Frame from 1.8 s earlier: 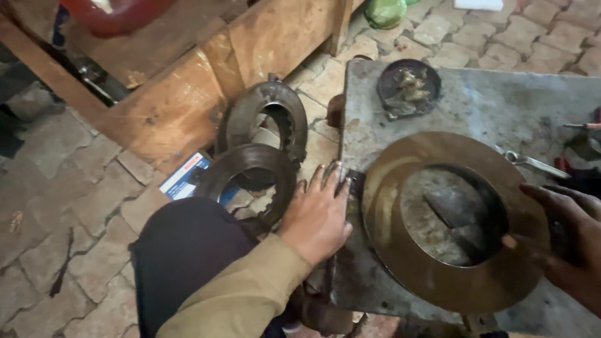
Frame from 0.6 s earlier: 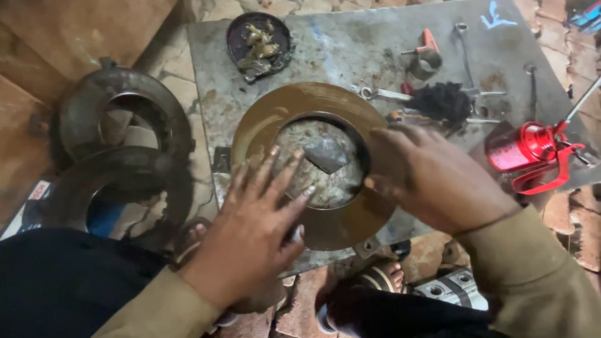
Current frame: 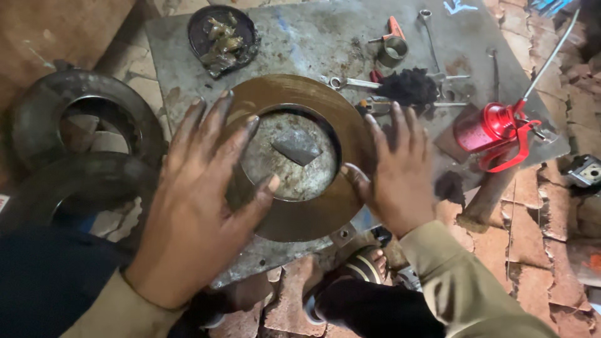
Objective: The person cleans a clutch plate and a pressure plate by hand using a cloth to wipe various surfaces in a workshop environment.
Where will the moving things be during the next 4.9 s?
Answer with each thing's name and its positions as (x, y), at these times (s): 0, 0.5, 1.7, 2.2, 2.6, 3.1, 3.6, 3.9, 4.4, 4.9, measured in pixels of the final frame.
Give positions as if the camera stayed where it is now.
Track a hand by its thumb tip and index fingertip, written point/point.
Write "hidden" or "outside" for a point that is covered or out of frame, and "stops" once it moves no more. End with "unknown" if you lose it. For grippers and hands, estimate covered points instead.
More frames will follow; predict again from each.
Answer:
left hand: (273, 189)/(246, 122) (186, 20)/(167, 7) (206, 51)/(194, 23) (210, 44)/(200, 37) (208, 48)/(194, 31) (207, 52)/(193, 34) (209, 69)/(200, 33) (216, 67)/(207, 33) (213, 65)/(190, 35) (213, 72)/(197, 58)
right hand: (343, 168)/(371, 115) (372, 212)/(406, 188) (351, 221)/(383, 200) (355, 222)/(391, 201) (363, 218)/(390, 199) (349, 234)/(380, 209) (330, 241)/(359, 214) (313, 262)/(349, 220) (332, 241)/(352, 188) (319, 254)/(359, 212)

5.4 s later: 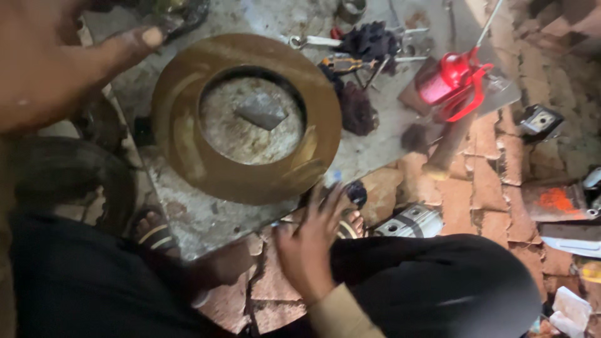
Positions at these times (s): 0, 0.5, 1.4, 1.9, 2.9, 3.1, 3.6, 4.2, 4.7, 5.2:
left hand: (159, 38)/outside (156, 46)/outside (167, 49)/outside (170, 48)/outside (183, 69)/(159, 12) (186, 73)/(162, 15) (196, 70)/(177, 11) (184, 76)/(160, 29) (176, 63)/(149, 7) (161, 74)/(125, 7)
right hand: (275, 227)/(323, 178) (282, 221)/(329, 173) (271, 246)/(299, 192) (283, 227)/(320, 178) (282, 223)/(307, 187) (292, 212)/(304, 182) (277, 210)/(312, 179) (276, 215)/(309, 184) (272, 209)/(279, 183) (346, 128)/(339, 105)

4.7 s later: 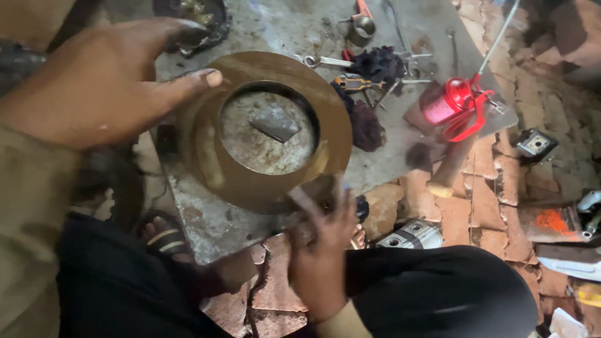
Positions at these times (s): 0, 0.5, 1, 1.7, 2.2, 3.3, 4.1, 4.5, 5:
dark purplish cleaning rag: (366, 127) (361, 128) (377, 140) (413, 126) (416, 162) (342, 157) (344, 142) (315, 216) (337, 122)
left hand: (213, 79)/(190, 28) (199, 88)/(168, 27) (174, 112)/(146, 58) (182, 122)/(153, 79) (161, 159)/(145, 123) (175, 172)/(155, 113) (182, 182)/(170, 132) (185, 197)/(168, 139) (174, 205)/(146, 132)
right hand: (288, 217)/(296, 191) (358, 142)/(351, 120) (397, 123)/(390, 119) (432, 70)/(400, 86) (413, 144)/(408, 117) (356, 183)/(335, 165) (348, 158)/(337, 144) (334, 220)/(316, 202) (348, 134)/(330, 122)

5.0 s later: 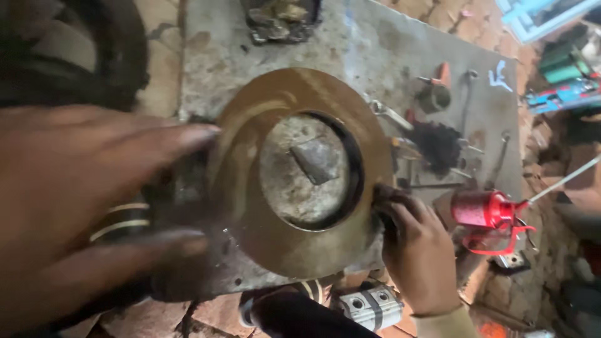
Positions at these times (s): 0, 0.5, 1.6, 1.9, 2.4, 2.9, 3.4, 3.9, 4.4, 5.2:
dark purplish cleaning rag: (385, 202) (323, 237) (297, 228) (298, 223) (251, 132) (284, 216) (293, 81) (240, 208) (273, 78) (367, 106)
left hand: (192, 241)/(200, 126) (118, 215)/(122, 124) (133, 196)/(124, 85) (158, 198)/(148, 72) (164, 173)/(145, 50) (198, 189)/(187, 67) (176, 194)/(167, 71) (186, 183)/(187, 65) (210, 192)/(214, 91) (192, 184)/(199, 92)
right hand: (390, 221)/(380, 200) (319, 253)/(327, 202) (312, 261)/(301, 227) (305, 260)/(297, 237) (251, 154)/(249, 135) (288, 240)/(280, 224) (290, 73)/(299, 69) (243, 230)/(248, 220) (272, 84)/(276, 74) (370, 95)/(376, 100)

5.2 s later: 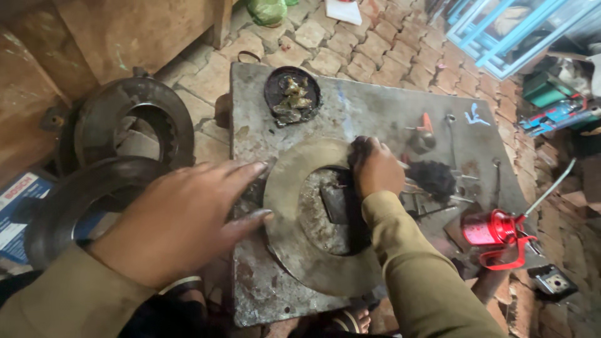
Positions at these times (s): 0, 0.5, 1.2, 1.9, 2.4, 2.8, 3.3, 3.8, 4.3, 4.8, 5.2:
dark purplish cleaning rag: (361, 152) (381, 177) (382, 232) (379, 173) (390, 164) (388, 175) (332, 138) (361, 155) (298, 145) (389, 190) (348, 157)
left hand: (261, 218)/(256, 163) (258, 224)/(257, 163) (268, 247)/(266, 182) (251, 260)/(257, 194) (253, 248)/(255, 182) (248, 253)/(249, 188) (243, 258)/(244, 192) (244, 256)/(240, 199) (264, 269)/(263, 204) (273, 267)/(274, 201) (281, 261)/(277, 193)
right hand: (361, 144)/(366, 147) (381, 182)/(390, 172) (384, 243)/(391, 226) (354, 188)/(392, 170) (404, 163)/(401, 154) (394, 190)/(393, 170) (338, 154)/(337, 134) (363, 148)/(371, 143) (308, 155)/(298, 141) (401, 200)/(402, 189) (352, 166)/(352, 151)

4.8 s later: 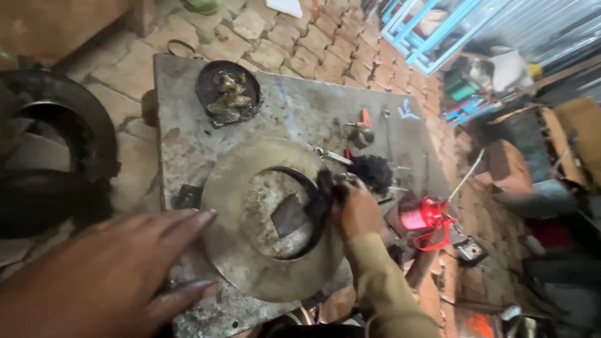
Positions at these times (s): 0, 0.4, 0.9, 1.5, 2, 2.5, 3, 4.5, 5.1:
ring-shaped metal pressure plate: (273, 218) (273, 218) (273, 218) (273, 218) (273, 218) (273, 218) (273, 218) (289, 187) (331, 210)
dark purplish cleaning rag: (326, 191) (283, 160) (317, 172) (249, 273) (313, 282) (200, 270) (195, 263) (317, 223) (393, 197)
left hand: (200, 295)/(201, 218) (207, 290)/(201, 211) (198, 285)/(190, 204) (193, 281)/(187, 188) (186, 283)/(173, 191) (170, 263)/(163, 178) (158, 259)/(144, 180) (183, 206)/(164, 151) (282, 289)/(270, 241)
right hand: (338, 200)/(338, 189) (288, 170)/(288, 154) (316, 184)/(321, 170) (252, 294)/(250, 265) (313, 309)/(305, 298) (191, 271)/(199, 250) (185, 291)/(188, 271) (284, 232)/(301, 199) (379, 204)/(358, 178)

